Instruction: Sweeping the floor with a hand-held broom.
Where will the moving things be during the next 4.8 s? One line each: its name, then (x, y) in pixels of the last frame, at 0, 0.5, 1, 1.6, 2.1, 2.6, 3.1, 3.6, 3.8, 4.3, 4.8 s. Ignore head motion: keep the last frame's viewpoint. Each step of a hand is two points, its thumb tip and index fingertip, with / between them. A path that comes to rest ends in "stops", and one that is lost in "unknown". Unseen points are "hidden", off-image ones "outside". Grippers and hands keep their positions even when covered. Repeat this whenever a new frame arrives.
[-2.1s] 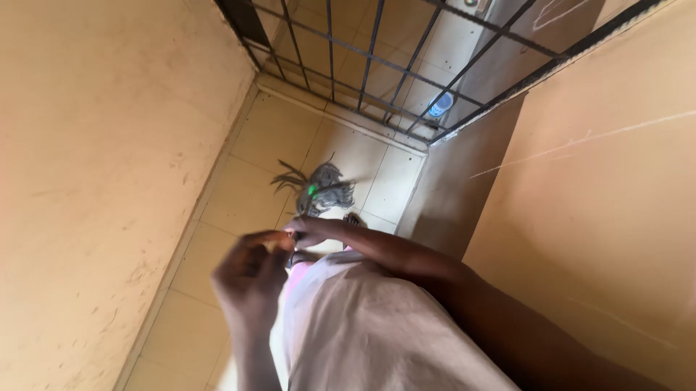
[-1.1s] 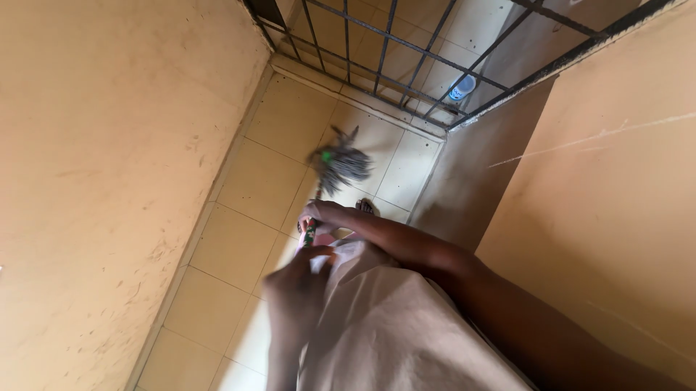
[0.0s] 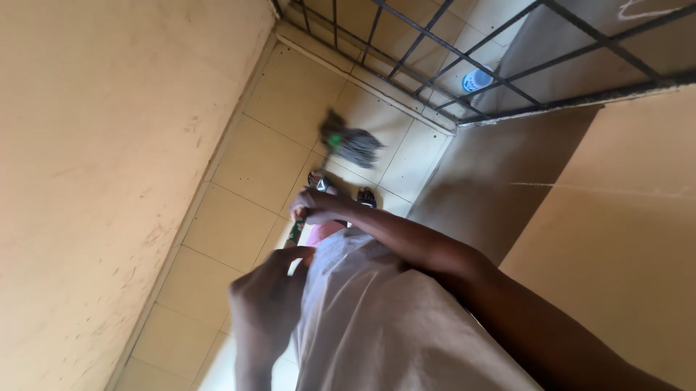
grey string mop with green collar and patterned handle: (334, 141) (344, 133) (308, 106) (368, 129) (313, 54) (433, 86) (426, 104) (333, 59) (336, 78) (251, 87) (165, 148)
left hand: (302, 264)/(306, 249) (239, 199)/(242, 194) (262, 199)/(265, 185) (252, 160)/(255, 157) (368, 162)/(364, 154) (393, 133)/(392, 131) (409, 144)/(408, 138) (359, 141)/(358, 136) (270, 137)/(277, 137) (267, 174)/(265, 157) (228, 186)/(227, 189)
right hand: (301, 220)/(299, 218) (305, 205)/(300, 206) (291, 184)/(290, 182) (327, 183)/(322, 184) (329, 151)/(324, 151) (392, 167)/(389, 168) (397, 164)/(394, 166) (343, 151)/(338, 149) (327, 164)/(324, 162) (289, 161)/(284, 162) (252, 203)/(248, 202)

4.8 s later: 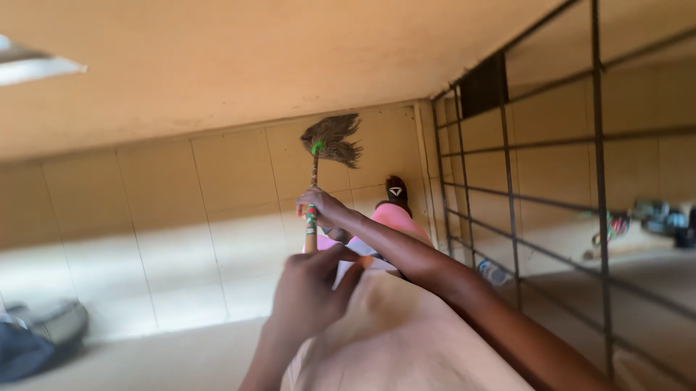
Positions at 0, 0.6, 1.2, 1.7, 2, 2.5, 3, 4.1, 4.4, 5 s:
grey string mop with green collar and patterned handle: (316, 148) (425, 99) (348, 124) (446, 130) (428, 150) (367, 179) (449, 152) (402, 143) (400, 172) (256, 217)
left hand: (358, 265)/(354, 264) (426, 213)/(419, 240) (479, 211)/(467, 240) (434, 227)/(437, 246) (472, 242)/(463, 256) (516, 240)/(509, 258) (400, 247)/(410, 265) (412, 270)/(419, 281) (339, 282)/(356, 289) (319, 309)/(311, 306)
right hand: (304, 217)/(304, 214) (398, 188)/(403, 181) (373, 209)/(372, 197) (414, 209)/(413, 200) (405, 217)/(404, 210) (387, 230)/(387, 220) (403, 217)/(404, 210) (399, 211)/(393, 206) (383, 228)/(375, 224) (296, 251)/(293, 248)

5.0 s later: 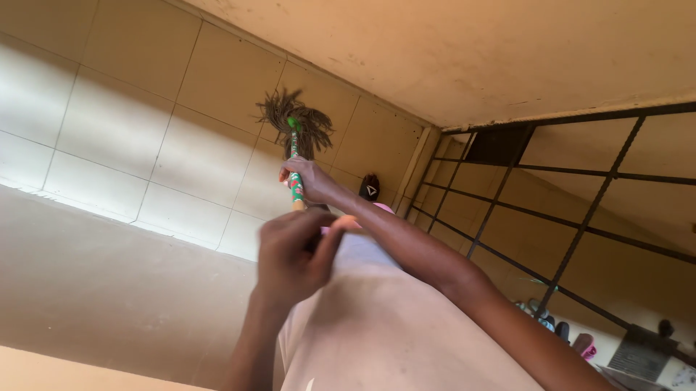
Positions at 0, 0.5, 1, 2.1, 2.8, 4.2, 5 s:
grey string mop with green collar and patterned handle: (293, 123) (380, 168) (331, 168) (343, 188) (334, 168) (320, 125) (325, 59)
left hand: (353, 235)/(343, 229) (295, 206)/(297, 217) (380, 322)/(362, 318) (324, 315)/(326, 316) (268, 229)/(275, 231) (224, 181)/(236, 190) (394, 118)/(397, 129)
right hand: (286, 185)/(286, 181) (335, 207)/(333, 202) (305, 223)/(302, 215) (309, 221)/(321, 218) (324, 206)/(326, 201) (311, 171)/(306, 168) (360, 133)/(353, 133)

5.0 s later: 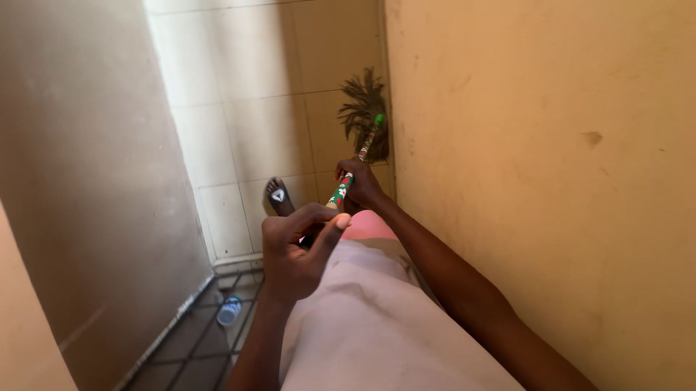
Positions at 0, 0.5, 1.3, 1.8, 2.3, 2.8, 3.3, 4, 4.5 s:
grey string mop with green collar and patterned handle: (378, 122) (282, 185) (322, 172) (292, 194) (124, 353) (291, 229) (283, 212) (291, 215) (276, 212)
left hand: (344, 216)/(338, 224) (307, 343)/(303, 345) (300, 298)/(296, 297) (244, 324)/(240, 324) (211, 379)/(209, 369) (199, 331)/(209, 331) (323, 335)/(316, 337) (272, 353)/(281, 347) (302, 333)/(304, 316)
right hand: (344, 185)/(340, 178) (298, 261)/(294, 259) (327, 216)/(318, 204) (292, 238)/(291, 232) (195, 347)/(197, 337) (290, 245)/(288, 237) (320, 241)/(317, 236) (318, 254)/(313, 249) (300, 234)/(295, 234)

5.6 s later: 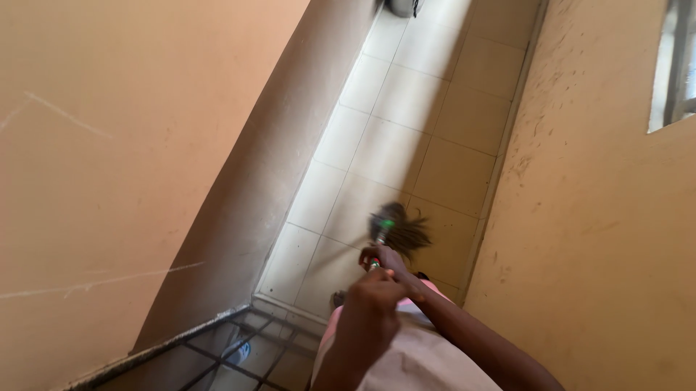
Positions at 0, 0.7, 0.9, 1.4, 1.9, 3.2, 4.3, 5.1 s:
grey string mop with green collar and patterned handle: (387, 225) (411, 225) (461, 221) (405, 222) (405, 231) (246, 260) (300, 113) (278, 108)
left hand: (390, 297)/(414, 287) (371, 258)/(387, 250) (391, 267)/(412, 255) (489, 303)/(506, 287) (407, 302)/(426, 277) (350, 260)/(356, 236) (343, 136)/(341, 124) (267, 184)/(267, 184)
right hand: (366, 273)/(364, 263) (380, 262)/(379, 257) (410, 265)/(408, 260) (404, 278)/(399, 278) (392, 281)/(389, 277) (312, 287)/(308, 290) (309, 209)/(315, 202) (286, 200)/(292, 193)

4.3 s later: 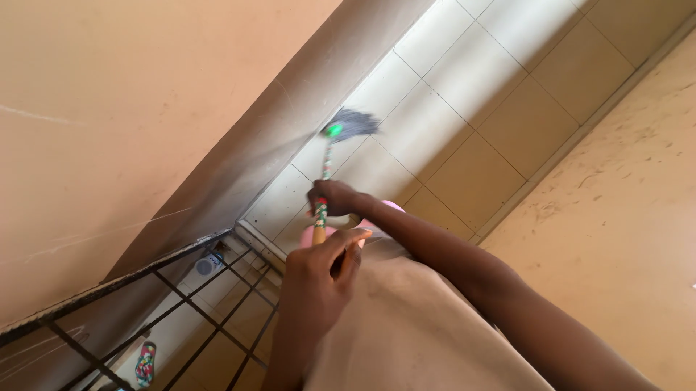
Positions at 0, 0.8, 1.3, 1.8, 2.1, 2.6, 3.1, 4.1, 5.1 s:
grey string mop with green collar and patterned handle: (334, 131) (313, 97) (238, 132) (312, 146) (380, 122) (362, 166) (428, 155) (275, 183) (390, 172)
left hand: (362, 247)/(367, 230) (263, 234)/(264, 230) (179, 193)/(185, 184) (248, 187)/(253, 197) (290, 182)/(295, 193) (374, 212)/(370, 218) (388, 220)/(382, 220) (210, 216)/(217, 212) (333, 208)/(338, 211)
right hand: (309, 216)/(319, 208) (291, 183)/(300, 177) (231, 192)/(250, 187) (286, 190)/(290, 190) (326, 181)/(332, 180) (322, 219)/(327, 215) (362, 204)/(365, 201) (254, 210)/(257, 213) (323, 200)/(326, 193)

